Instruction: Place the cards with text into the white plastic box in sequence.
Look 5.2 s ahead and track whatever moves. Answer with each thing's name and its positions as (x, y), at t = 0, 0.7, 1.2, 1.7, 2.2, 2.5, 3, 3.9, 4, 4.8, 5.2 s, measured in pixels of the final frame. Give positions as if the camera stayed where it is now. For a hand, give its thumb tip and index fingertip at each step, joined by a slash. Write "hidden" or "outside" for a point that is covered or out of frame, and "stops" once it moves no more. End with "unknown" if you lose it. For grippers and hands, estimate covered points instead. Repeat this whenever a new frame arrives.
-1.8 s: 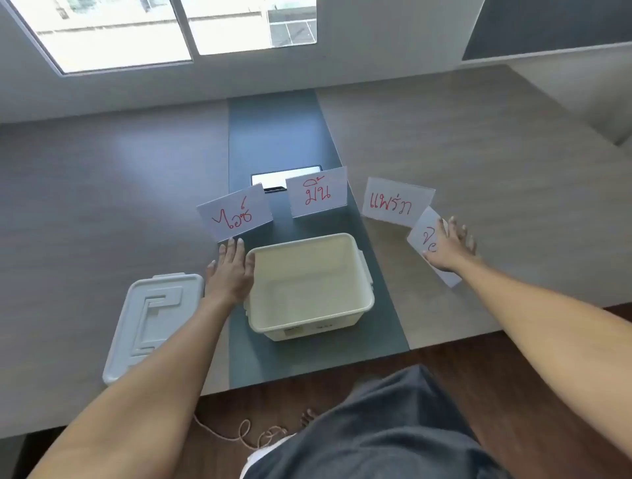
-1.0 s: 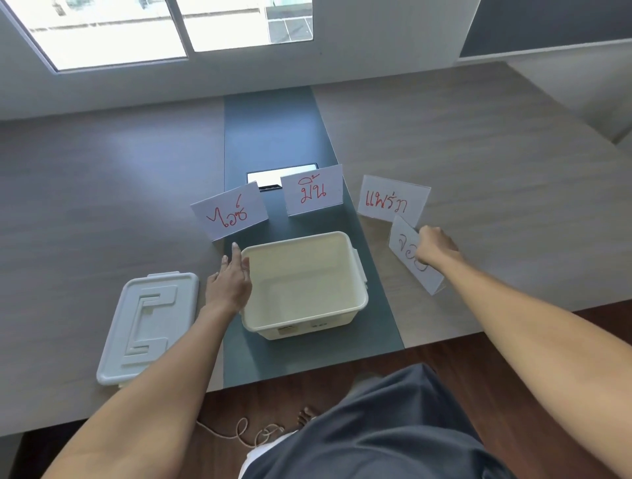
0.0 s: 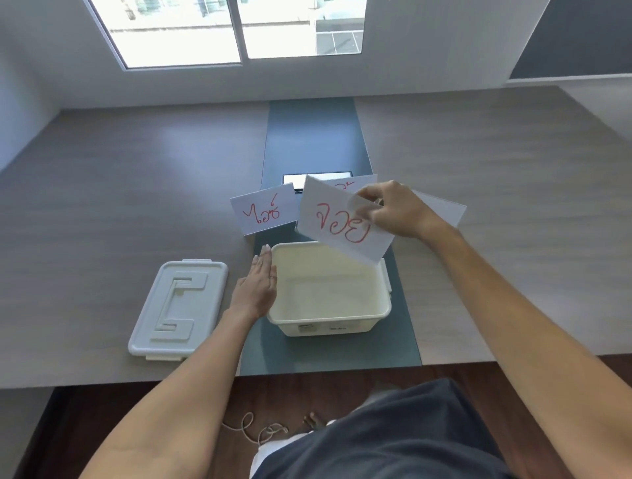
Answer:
white card with red text จอย: (344, 221) (334, 299) (334, 304) (341, 297) stops
white card with red text แพรวา: (437, 210) (437, 210) (437, 210) (437, 210) (437, 210) (437, 210) (422, 218) (344, 207) (346, 224) (336, 293) (342, 295)
left hand: (273, 265)/(269, 246) (272, 264)/(268, 245) (277, 256)/(274, 238) (283, 249)/(280, 230) (287, 246)/(285, 226) (287, 247)/(287, 226) (286, 248)/(286, 226) (286, 245)/(285, 226) stops
right hand: (364, 208)/(351, 201) (345, 284)/(333, 280) (347, 297)/(337, 299) (351, 223)/(347, 224) (399, 210)/(402, 194) (418, 213)/(430, 189) (424, 217)/(423, 210) (350, 181)/(342, 184) (346, 200)/(338, 198) (342, 281)/(333, 285) (335, 249)/(330, 252)

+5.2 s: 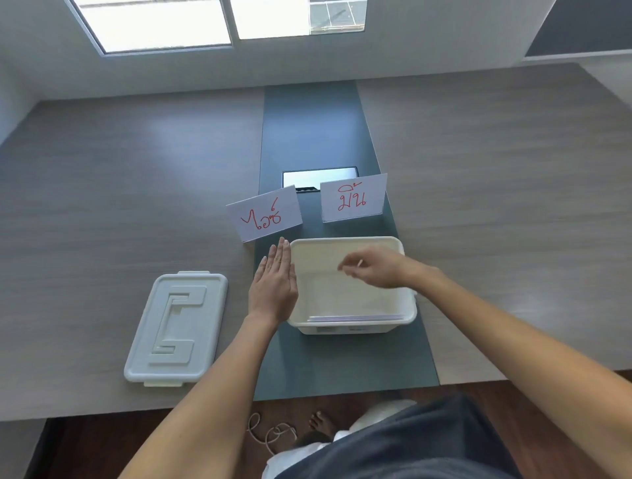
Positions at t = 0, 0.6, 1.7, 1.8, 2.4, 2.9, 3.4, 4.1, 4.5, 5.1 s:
white card with red text มิ้น: (354, 198) (354, 198) (365, 200) (366, 200) (366, 193) (360, 241) (356, 299) (356, 310) stops
right hand: (346, 268)/(340, 270) (362, 191)/(361, 176) (388, 198)/(377, 193) (392, 199)/(380, 193) (402, 185)/(384, 178) (406, 226)/(379, 222) (393, 284)/(366, 282) (359, 255)/(351, 259) (338, 215)/(337, 192) (296, 196)/(291, 174)

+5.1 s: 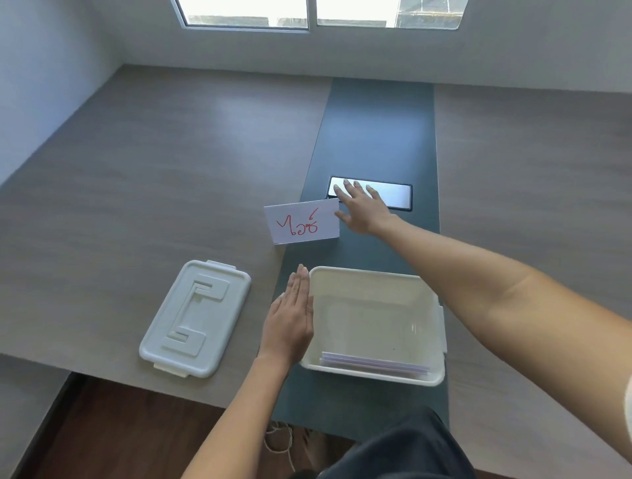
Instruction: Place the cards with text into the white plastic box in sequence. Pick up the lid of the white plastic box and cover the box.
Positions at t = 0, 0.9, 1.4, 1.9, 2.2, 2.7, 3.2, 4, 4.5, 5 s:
white card with red text ไอซ์: (303, 221) (322, 221) (372, 227) (377, 274) (374, 312) (369, 349) stops
left hand: (308, 297)/(304, 269) (306, 297)/(304, 269) (309, 296)/(305, 270) (308, 294)/(308, 268) (309, 291)/(309, 266) (310, 291)/(310, 266) (310, 291)/(309, 265) (224, 305)/(211, 276) (167, 344)/(144, 335) (177, 359)/(152, 364)
right hand: (338, 212)/(338, 186) (354, 206)/(348, 211) (417, 218)/(412, 219) (433, 268)/(426, 265) (425, 305)/(418, 303) (412, 351)/(399, 341) (398, 343)/(395, 337) (313, 267)/(312, 238) (232, 283)/(230, 258) (224, 289)/(223, 262)

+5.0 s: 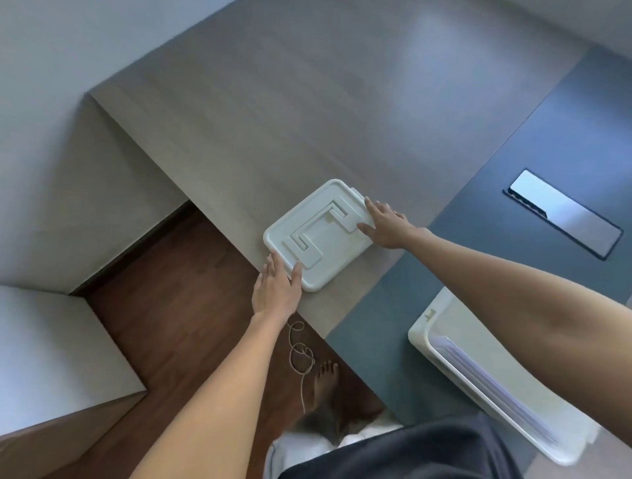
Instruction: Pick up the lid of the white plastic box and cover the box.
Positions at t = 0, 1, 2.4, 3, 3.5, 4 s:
white plastic lid with handle: (321, 234) (356, 221) (527, 335) (517, 353) stops
left hand: (298, 264)/(271, 253) (299, 242)/(295, 242) (457, 275)/(458, 263) (449, 290)/(453, 280) (447, 285)/(448, 295) (451, 284)/(453, 280)
right hand: (360, 225)/(368, 198) (428, 221)/(421, 222) (617, 397)/(613, 408) (606, 420)/(594, 430) (603, 418)/(560, 414) (597, 418)/(602, 410)

